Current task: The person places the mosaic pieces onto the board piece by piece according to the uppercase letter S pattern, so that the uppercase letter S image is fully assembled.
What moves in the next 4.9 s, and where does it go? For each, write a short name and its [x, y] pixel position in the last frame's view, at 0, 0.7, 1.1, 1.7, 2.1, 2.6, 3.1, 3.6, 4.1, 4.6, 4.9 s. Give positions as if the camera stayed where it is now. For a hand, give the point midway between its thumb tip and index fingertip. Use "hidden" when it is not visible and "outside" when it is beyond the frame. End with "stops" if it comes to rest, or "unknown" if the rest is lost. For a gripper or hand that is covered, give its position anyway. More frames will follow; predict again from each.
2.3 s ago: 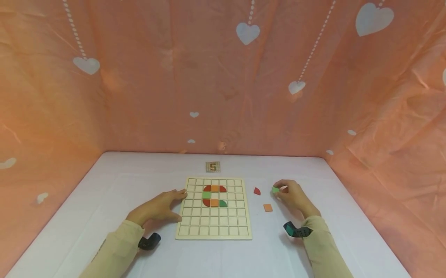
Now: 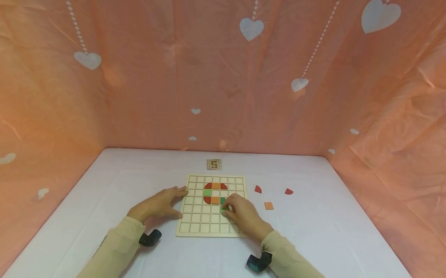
red quarter-circle tile: [289, 192] [289, 192] [289, 192] [289, 192] [288, 191] [287, 190] [284, 191] [265, 192] [245, 204] [228, 218] [225, 219]
right hand: [219, 212] [218, 212] [226, 204] [254, 187] [282, 187] [283, 192] [279, 195] [262, 195] [241, 208] [224, 220] [220, 221]

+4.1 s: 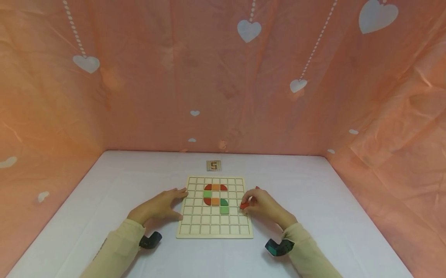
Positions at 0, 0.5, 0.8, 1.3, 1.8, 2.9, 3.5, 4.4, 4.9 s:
red quarter-circle tile: [245, 205] [228, 219] [225, 220] stops
orange square tile: [269, 206] [269, 206] [269, 206] [269, 206] hidden [269, 206] [261, 201] [217, 218] [216, 219]
right hand: [241, 208] [224, 222] [220, 222] [219, 221] [239, 202] [267, 209] [258, 203] [213, 218] [210, 220]

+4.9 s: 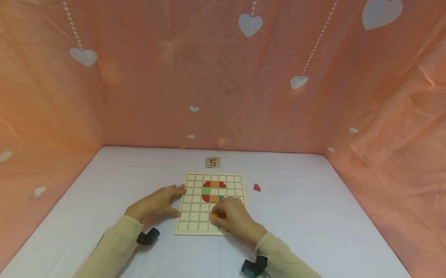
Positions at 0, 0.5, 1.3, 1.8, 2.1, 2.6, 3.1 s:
red quarter-circle tile: [256, 188] [256, 188] [255, 188] [230, 198] [217, 201] [203, 213] [205, 214]
right hand: [208, 217] [239, 187] [250, 189] [225, 200] [212, 202] [199, 215] [198, 216]

